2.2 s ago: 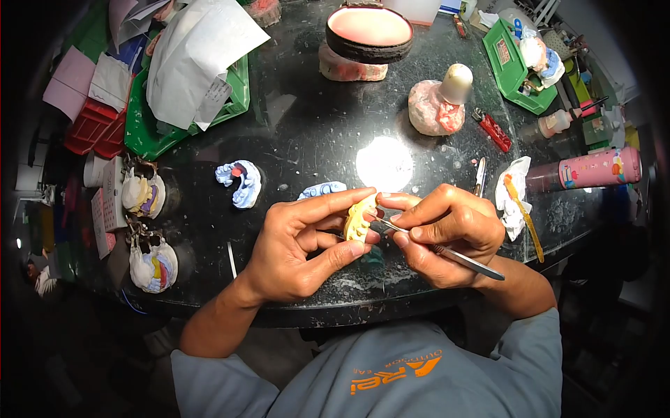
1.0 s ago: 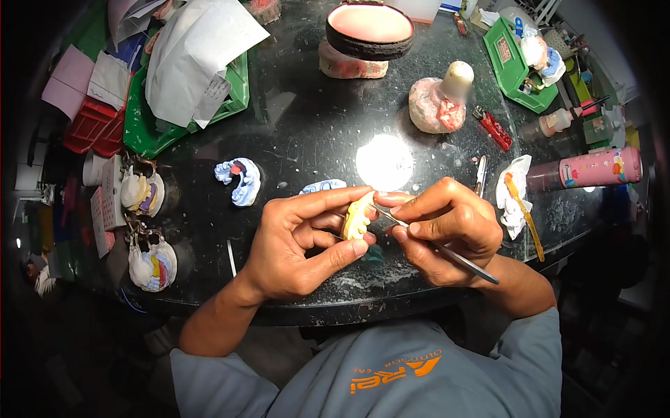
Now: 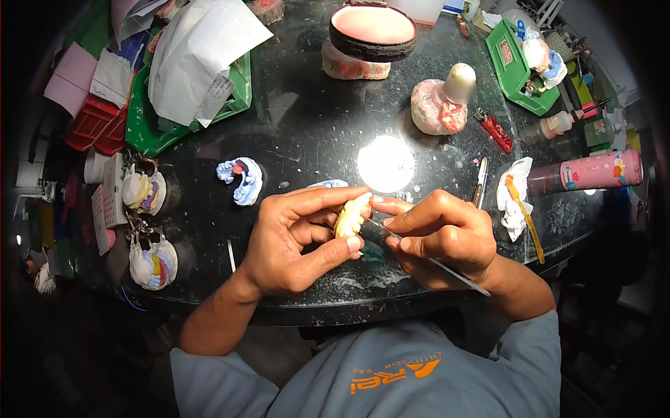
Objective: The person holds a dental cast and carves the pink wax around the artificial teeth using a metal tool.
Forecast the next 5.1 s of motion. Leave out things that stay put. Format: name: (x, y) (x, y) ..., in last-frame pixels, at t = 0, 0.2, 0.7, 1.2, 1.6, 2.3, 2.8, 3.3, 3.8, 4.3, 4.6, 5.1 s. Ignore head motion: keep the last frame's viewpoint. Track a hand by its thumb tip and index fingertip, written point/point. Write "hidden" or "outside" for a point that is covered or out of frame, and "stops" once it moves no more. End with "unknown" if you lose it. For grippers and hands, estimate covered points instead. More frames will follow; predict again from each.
metal carving tool: (428, 257) (431, 254) (428, 262) (425, 264) (426, 264) (437, 245) (431, 269) (439, 246) (431, 256) stops
left hand: (352, 245)/(365, 191) (350, 245)/(364, 193) (346, 242)/(363, 192) (342, 243)/(363, 193) (342, 242)/(359, 191) (353, 234)/(354, 175) (362, 229)/(344, 165) (366, 234)/(344, 182) (371, 238)/(352, 198) stops
right hand: (389, 240)/(406, 244) (390, 237)/(408, 241) (386, 242)/(407, 243) (387, 240)/(407, 244) (386, 242)/(407, 247) (399, 224)/(414, 225) (398, 246)/(408, 248) (402, 233)/(414, 232) (389, 238)/(411, 242) stops

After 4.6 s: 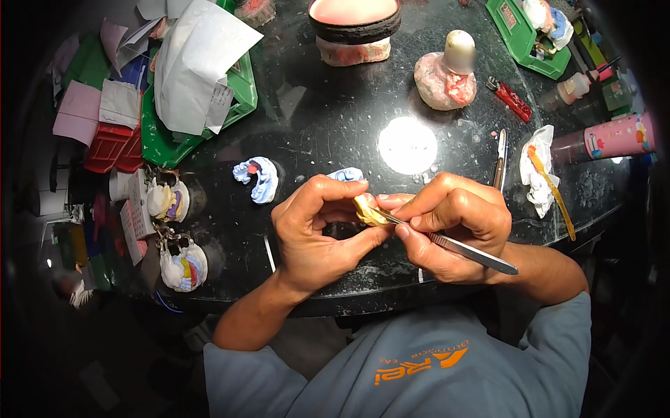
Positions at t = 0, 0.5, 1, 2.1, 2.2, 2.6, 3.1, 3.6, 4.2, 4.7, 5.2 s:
yellow dental cast: (370, 211) (368, 212) (371, 209) (370, 203) (369, 202) (370, 203) (370, 206) (370, 199) (367, 200) (360, 204) (355, 213)
metal carving tool: (444, 241) (445, 245) (451, 244) (454, 233) (454, 237) (456, 222) (443, 230) (449, 233) (455, 213) (447, 236) (442, 236)
left hand: (386, 225)/(365, 187) (388, 227)/(364, 183) (391, 234)/(370, 172) (383, 227)/(380, 162) (383, 228)/(380, 162) (375, 224)/(375, 159) (365, 216)/(378, 163) (366, 211)/(372, 157) (363, 211)/(371, 159) (357, 214)/(376, 172) (354, 223)/(380, 183)
right hand: (398, 226)/(420, 227) (400, 228)/(423, 229) (406, 226)/(425, 228) (408, 217)/(427, 220) (407, 219)/(425, 221) (417, 203)/(431, 205) (408, 210)/(420, 206) (415, 209)/(423, 211) (410, 204)/(412, 192) (405, 224)/(411, 220) (401, 226)/(408, 222)

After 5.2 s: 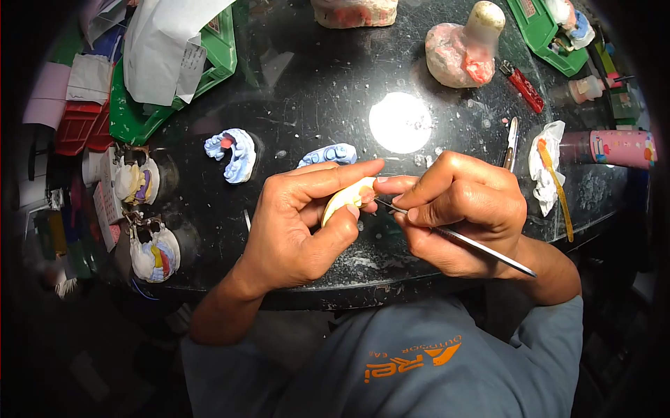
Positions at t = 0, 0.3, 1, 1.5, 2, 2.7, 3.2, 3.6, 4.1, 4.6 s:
yellow dental cast: (348, 200) (346, 201) (345, 202) (345, 202) (345, 201) (356, 198) (355, 197) (355, 196) (369, 189) (372, 189)
metal carving tool: (453, 235) (452, 237) (455, 237) (454, 239) (457, 237) (465, 229) (461, 231) (463, 232) (469, 210) (466, 234)
left hand: (346, 212)/(379, 165) (344, 214)/(380, 164) (342, 216)/(381, 167) (340, 215)/(382, 167) (340, 215)/(382, 166) (345, 200)/(379, 168) (351, 205)/(377, 164) (351, 208)/(376, 166) (373, 203)/(370, 145) (379, 205)/(370, 147)
right hand: (403, 219)/(414, 217) (405, 222)/(413, 223) (404, 226)/(411, 222) (404, 227)/(414, 225) (407, 228)/(416, 225) (412, 211)/(430, 217) (413, 217)/(420, 216) (416, 217)/(423, 218) (423, 178)/(435, 177) (425, 205)/(434, 203)

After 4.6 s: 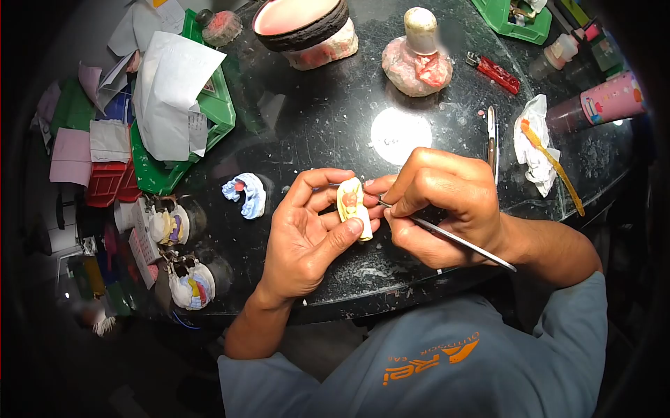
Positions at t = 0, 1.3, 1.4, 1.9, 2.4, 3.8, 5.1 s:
metal carving tool: (442, 232) (445, 251) (442, 242) (426, 254) (424, 259) (424, 260) (432, 243)
left hand: (360, 220)/(348, 172) (369, 224)/(327, 188) (369, 224)/(325, 192) (363, 223)/(320, 207) (364, 225)/(321, 207) (362, 219)/(325, 213) (369, 227)/(326, 202)
right hand: (401, 212)/(403, 210) (397, 234)/(405, 231) (396, 231)/(405, 229) (377, 246)/(390, 238) (377, 243)/(392, 239) (379, 240)/(393, 242) (383, 233)/(395, 229)

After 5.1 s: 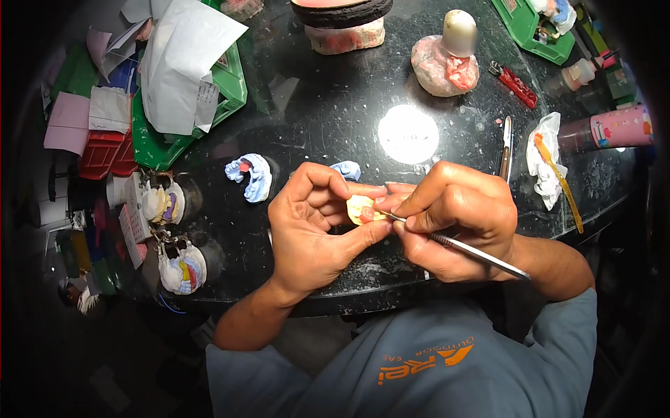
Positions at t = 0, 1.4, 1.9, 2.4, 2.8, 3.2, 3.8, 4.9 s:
metal carving tool: (451, 243) (460, 251) (451, 248) (446, 251) (447, 248) (452, 245) (467, 215) (453, 243)
left hand: (384, 221)/(343, 191) (384, 216)/(348, 174) (379, 217)/(340, 192) (379, 216)/(340, 193) (380, 217)/(342, 194) (383, 219)/(344, 184) (369, 207)/(360, 160) (374, 214)/(376, 167)
right hand: (401, 229)/(416, 226) (412, 228)/(425, 228) (403, 231)/(414, 229) (397, 236)/(410, 232) (399, 234)/(412, 232) (404, 229)/(416, 228) (421, 193)/(429, 190) (404, 228)/(417, 223)

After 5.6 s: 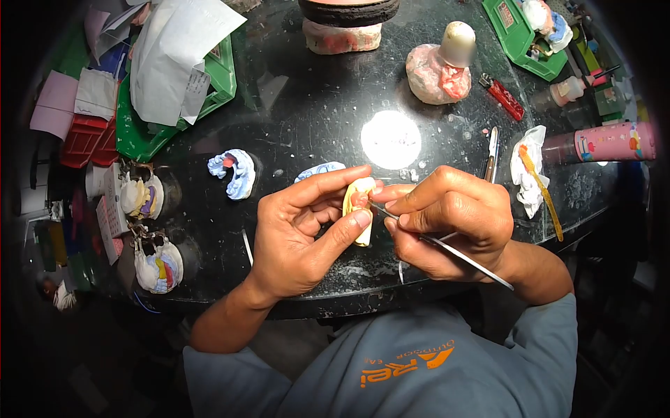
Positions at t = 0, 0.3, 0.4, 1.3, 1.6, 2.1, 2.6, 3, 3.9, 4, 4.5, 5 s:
yellow dental cast: (359, 207) (359, 213) (357, 214) (337, 214) (336, 214) (337, 213) (324, 203) (329, 206) (341, 208) (344, 208) (356, 207) (367, 206)
metal carving tool: (441, 245) (445, 232) (444, 230) (432, 235) (433, 235) (435, 243) (442, 229) (428, 250) (432, 242) (432, 237) (435, 222) (442, 216)
left hand: (363, 215)/(365, 168) (360, 216)/(369, 169) (360, 217)/(372, 172) (355, 221)/(368, 180) (355, 220)/(368, 181) (355, 219)/(364, 181) (347, 203)/(349, 163) (350, 204)/(352, 168) (360, 213)/(373, 184) (355, 219)/(373, 185) (334, 215)/(371, 183) (372, 235)/(385, 171)
right hand: (392, 226)/(405, 221) (398, 208)/(412, 212) (399, 209)/(413, 214) (390, 224)/(398, 221) (389, 224)/(398, 221) (390, 223)/(403, 223) (400, 203)/(412, 204) (386, 235)/(397, 228) (389, 220)/(393, 216) (390, 214)/(395, 211) (394, 199)/(400, 194) (399, 194)/(407, 190)

